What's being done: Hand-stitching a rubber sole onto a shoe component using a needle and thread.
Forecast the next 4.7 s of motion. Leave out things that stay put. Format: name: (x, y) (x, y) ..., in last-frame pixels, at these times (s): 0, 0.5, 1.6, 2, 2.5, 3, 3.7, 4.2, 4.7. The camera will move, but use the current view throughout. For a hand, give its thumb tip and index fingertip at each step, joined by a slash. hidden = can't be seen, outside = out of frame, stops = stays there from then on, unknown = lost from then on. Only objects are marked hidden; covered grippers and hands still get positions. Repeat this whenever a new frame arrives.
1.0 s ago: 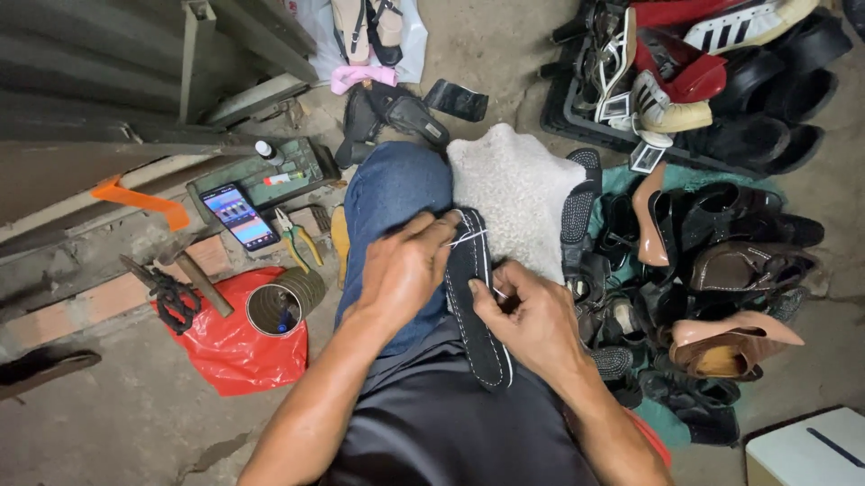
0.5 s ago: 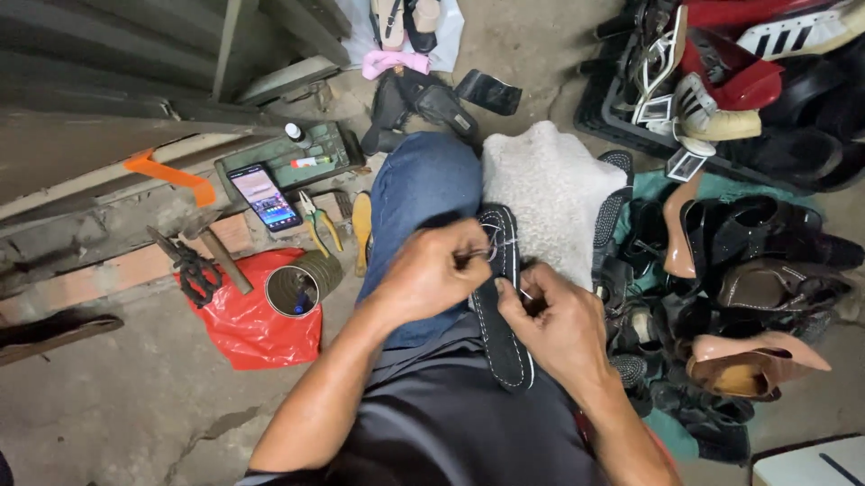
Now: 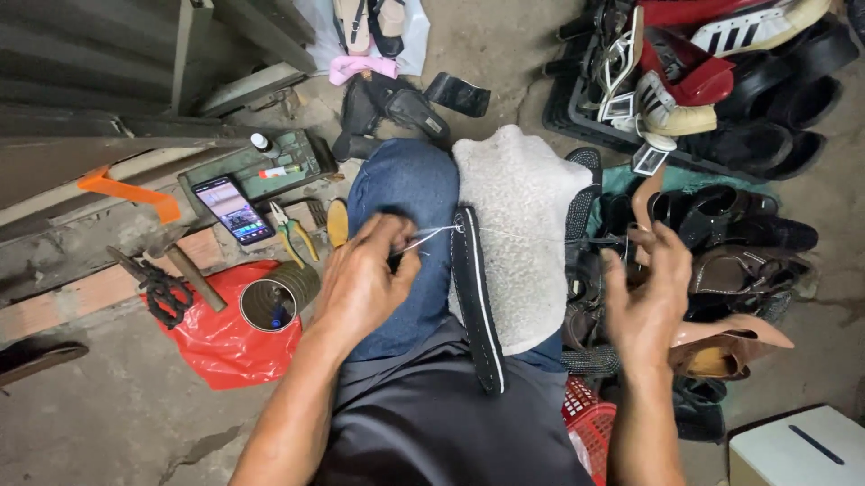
black rubber sole with white stitching: (477, 300) (477, 300) (479, 293) (574, 262) (591, 260) (593, 262) (562, 292) (546, 297) (554, 290)
wooden-handled stitching awl: (403, 250) (437, 258) (448, 264) hidden hidden hidden hidden (435, 249) (434, 260)
left hand: (410, 250)/(414, 236) (436, 255)/(456, 238) (452, 258)/(457, 232) (471, 261)/(484, 246) (466, 266)/(487, 243) (470, 265)/(500, 247) (456, 239)/(501, 225) (431, 226)/(444, 203) (240, 228)/(211, 199)
right hand: (604, 255)/(628, 236) (497, 254)/(497, 256) (465, 353)/(492, 276) (544, 268)/(562, 252) (577, 261)/(574, 277) (574, 266)/(572, 278) (512, 293)/(539, 254) (509, 293)/(532, 259) (520, 290)/(542, 256)

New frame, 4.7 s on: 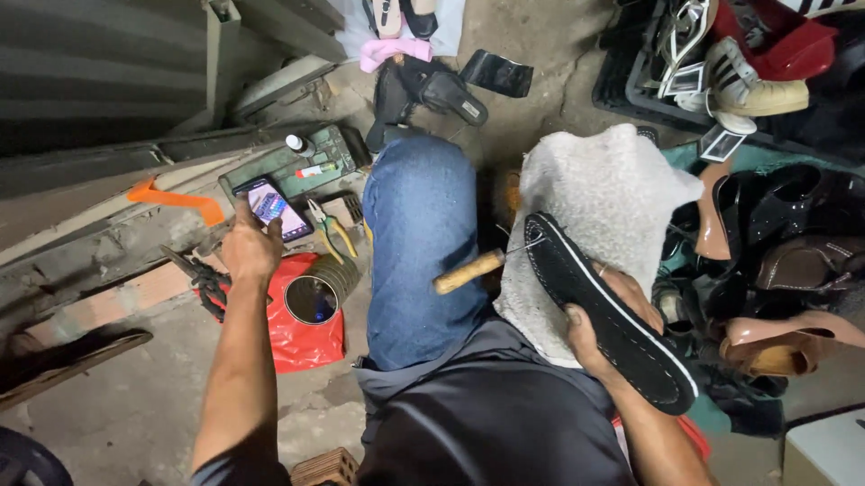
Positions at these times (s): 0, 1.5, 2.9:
black rubber sole with white stitching: (608, 313) (621, 315) (576, 319)
wooden-handled stitching awl: (473, 270) (486, 264) (496, 257)
left hand: (276, 225)/(247, 197) (379, 249)/(383, 239) (500, 268)/(515, 247)
right hand: (567, 304)/(593, 269) (582, 304)/(610, 280) (541, 313)/(573, 280)

